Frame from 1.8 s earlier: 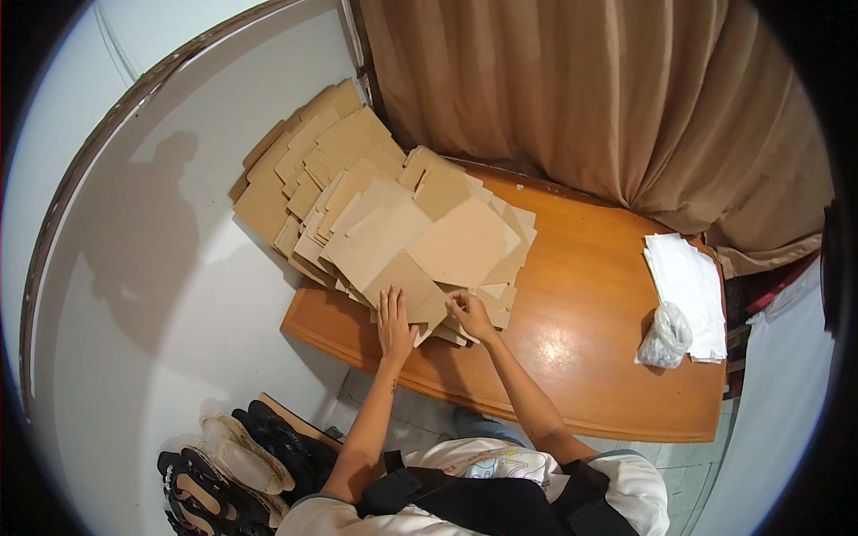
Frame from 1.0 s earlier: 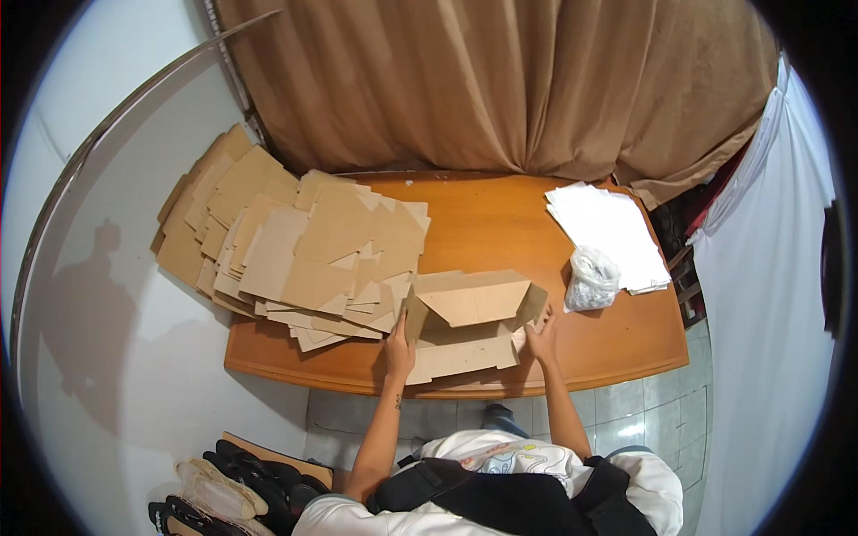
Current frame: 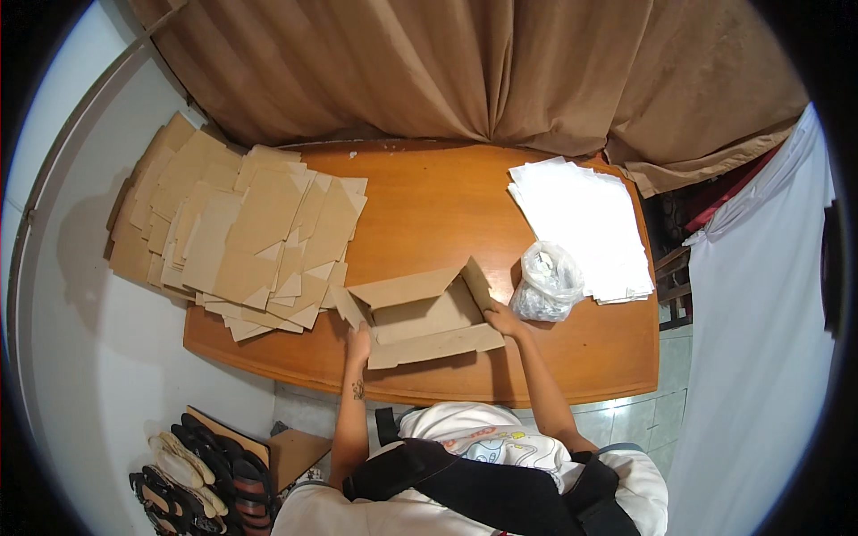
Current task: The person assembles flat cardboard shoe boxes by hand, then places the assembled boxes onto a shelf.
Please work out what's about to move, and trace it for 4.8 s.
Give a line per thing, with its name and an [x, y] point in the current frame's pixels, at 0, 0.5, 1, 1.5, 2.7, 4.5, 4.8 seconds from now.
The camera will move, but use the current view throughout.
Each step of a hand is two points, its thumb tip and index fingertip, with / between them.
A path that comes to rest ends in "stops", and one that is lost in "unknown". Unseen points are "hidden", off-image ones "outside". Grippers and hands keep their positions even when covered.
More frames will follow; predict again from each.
brown cardboard shoe box: [422, 316] [434, 311] [428, 304] [432, 303] [436, 281] stops
left hand: [361, 321]/[366, 322] [376, 317]/[377, 320] [378, 310]/[377, 314] [378, 310]/[379, 318] [389, 308]/[367, 288] [395, 312]/[400, 298] [393, 315]/[394, 296]
right hand: [483, 313]/[481, 297] [499, 298]/[505, 278] [458, 299]/[443, 287] [449, 278]/[436, 262] [473, 289]/[472, 276] [461, 328]/[450, 292] [472, 299]/[474, 267]

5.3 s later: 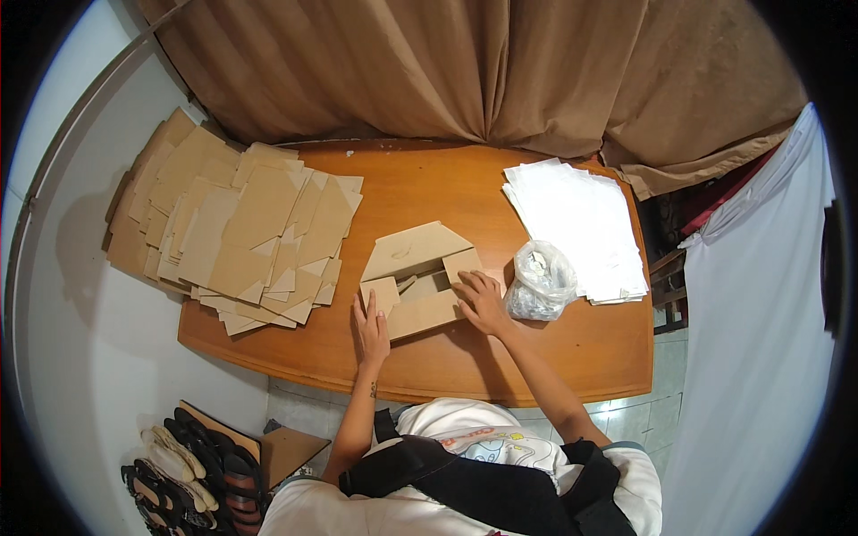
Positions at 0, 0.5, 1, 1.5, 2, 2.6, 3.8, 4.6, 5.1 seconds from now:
brown cardboard shoe box: [424, 284] [424, 284] [430, 300] [427, 302] [427, 302] [421, 247] [424, 277] stops
left hand: [380, 313]/[372, 290] [365, 293]/[353, 274] [378, 290]/[375, 284] [392, 304]/[366, 279] [365, 299]/[361, 295] [379, 269]/[362, 260] [375, 318]/[363, 304] [404, 321]/[406, 301] [395, 286]/[401, 276]
right hand: [461, 303]/[459, 282] [477, 264]/[480, 247] [467, 261]/[465, 259] [460, 286]/[467, 252] [470, 280]/[481, 259] [464, 261]/[478, 235] [481, 313]/[488, 276] [457, 309]/[444, 294] [458, 290]/[451, 273]

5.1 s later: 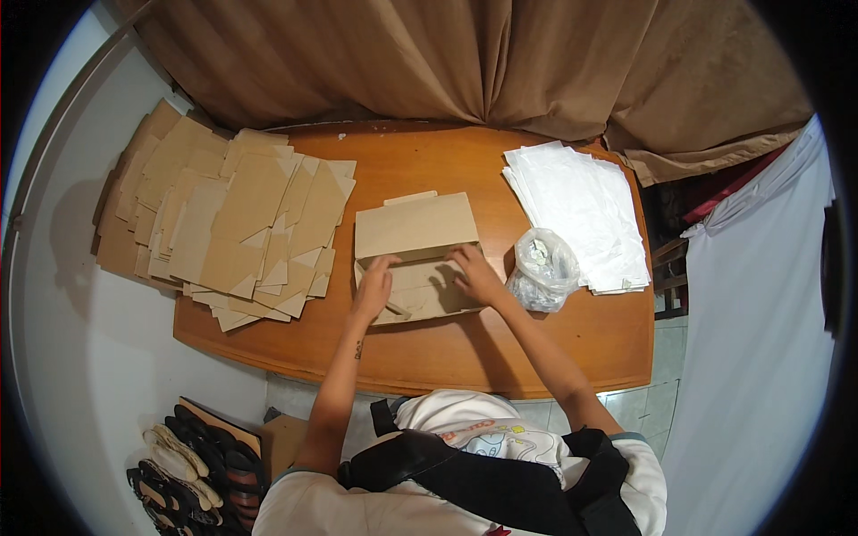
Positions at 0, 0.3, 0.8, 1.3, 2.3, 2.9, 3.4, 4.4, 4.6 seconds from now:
brown cardboard shoe box: [420, 265] [419, 267] [439, 280] [446, 283] [426, 281] [452, 278] stops
white tissue paper sheet: [579, 214] [579, 214] [579, 214] [580, 214] [480, 260] [456, 276] [449, 298] stops
left hand: [391, 275]/[397, 265] [361, 280]/[350, 259] [384, 300]/[368, 276] [384, 305]/[374, 279] [387, 293]/[373, 274] [426, 286]/[429, 258] [442, 319]/[439, 291] [440, 327]/[418, 321] [444, 333]/[420, 330]
right hand: [457, 279]/[449, 261] [481, 264]/[480, 240] [562, 249]/[563, 233] [570, 269]/[572, 248] [462, 316]/[458, 312] [465, 305]/[457, 285] [463, 322]/[452, 295] [471, 320]/[455, 304] [469, 307]/[453, 302]

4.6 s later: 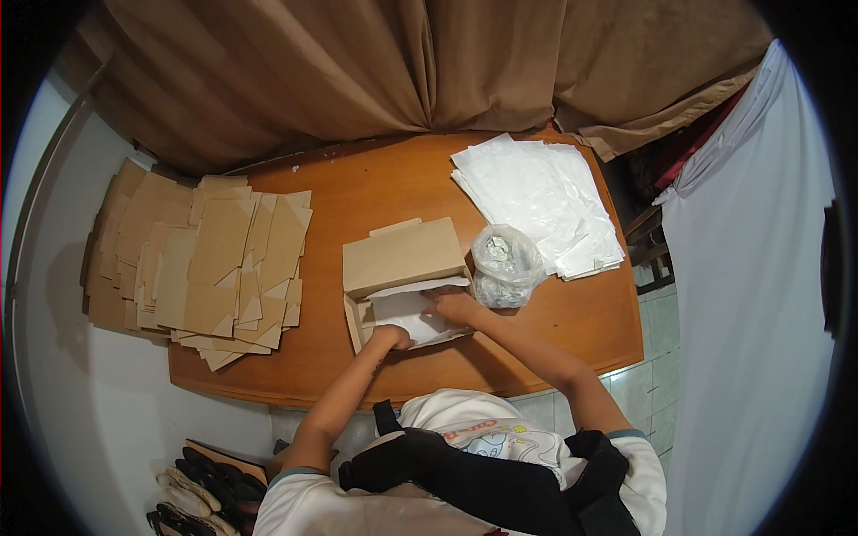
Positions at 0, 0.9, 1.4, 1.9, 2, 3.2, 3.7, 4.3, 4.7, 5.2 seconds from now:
brown cardboard shoe box: [408, 288] [408, 288] [408, 288] [408, 288] [408, 288] [405, 298] [405, 296] [404, 299] [404, 298] [403, 305]
white tissue paper sheet: [417, 312] [410, 297] [409, 293] [410, 290] [411, 293] [404, 302] stops
small silica gel packet: hidden hidden hidden hidden hidden [500, 246] [442, 319] [423, 299] stops
left hand: [418, 344]/[396, 345] [369, 298]/[347, 286] [356, 283]/[341, 264] [398, 296]/[395, 256] [389, 294]/[385, 256] [395, 335]/[400, 328] [386, 356]/[371, 353] [396, 356]/[391, 344] [332, 277]/[341, 276] [318, 302]/[329, 279]
right hand: [437, 314]/[421, 312] [438, 259]/[435, 228] [442, 244]/[446, 215] [426, 284]/[411, 259] [429, 277]/[413, 256] [502, 245]/[496, 238] [446, 323]/[443, 317] [460, 317]/[451, 306] [441, 214]/[440, 221] [455, 270]/[451, 249]

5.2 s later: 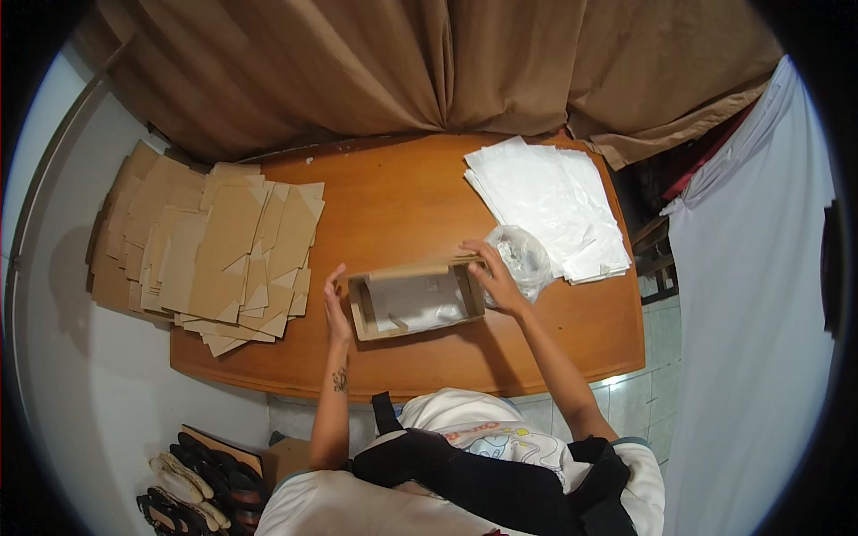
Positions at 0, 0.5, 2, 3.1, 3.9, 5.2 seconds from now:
brown cardboard shoe box: [416, 297] [416, 296] [386, 287] [163, 351] hidden hidden
left hand: [330, 290]/[342, 269] [401, 334]/[375, 307] [396, 341]/[368, 321] [254, 445]/[190, 436] unknown
right hand: [467, 266]/[464, 246] [447, 326]/[450, 295] [448, 271]/[446, 257] [218, 429]/[173, 351] unknown

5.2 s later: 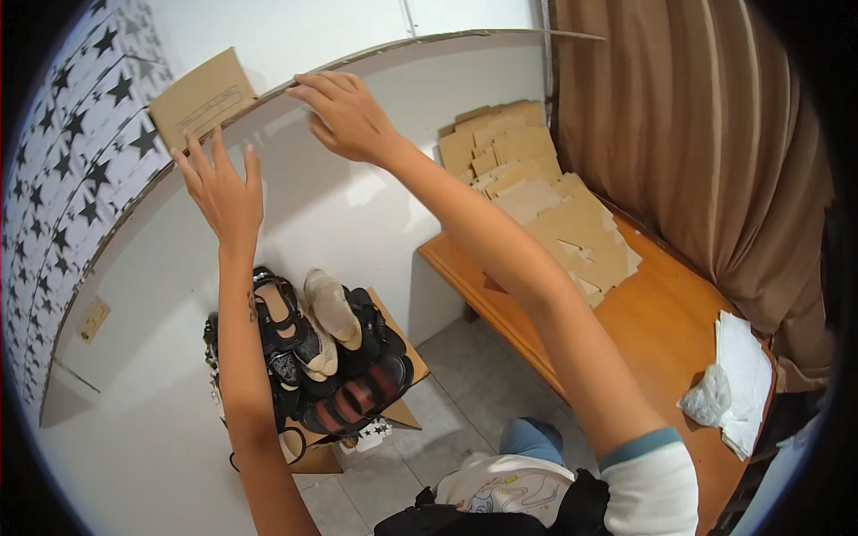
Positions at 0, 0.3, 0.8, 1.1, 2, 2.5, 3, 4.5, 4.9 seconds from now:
brown cardboard shoe box: [556, 221] [556, 221] [555, 220] [554, 217] [629, 293] [642, 348] [641, 354] [664, 335] [665, 341]
left hand: [256, 146]/[227, 120] [376, 232]/[369, 211] [538, 281]/[539, 261] [538, 282]/[533, 260] [565, 318]/[575, 298] [583, 334]/[579, 334] [595, 336]/[584, 342] [614, 332]/[611, 313] [619, 345]/[627, 320]
right hand: [321, 110]/[300, 86] [531, 244]/[524, 224] [573, 287]/[574, 270] [560, 276]/[565, 269] [629, 329]/[630, 323] [666, 380]/[699, 372] [661, 381]/[665, 376] [659, 369]/[673, 347] [655, 385]/[677, 351]

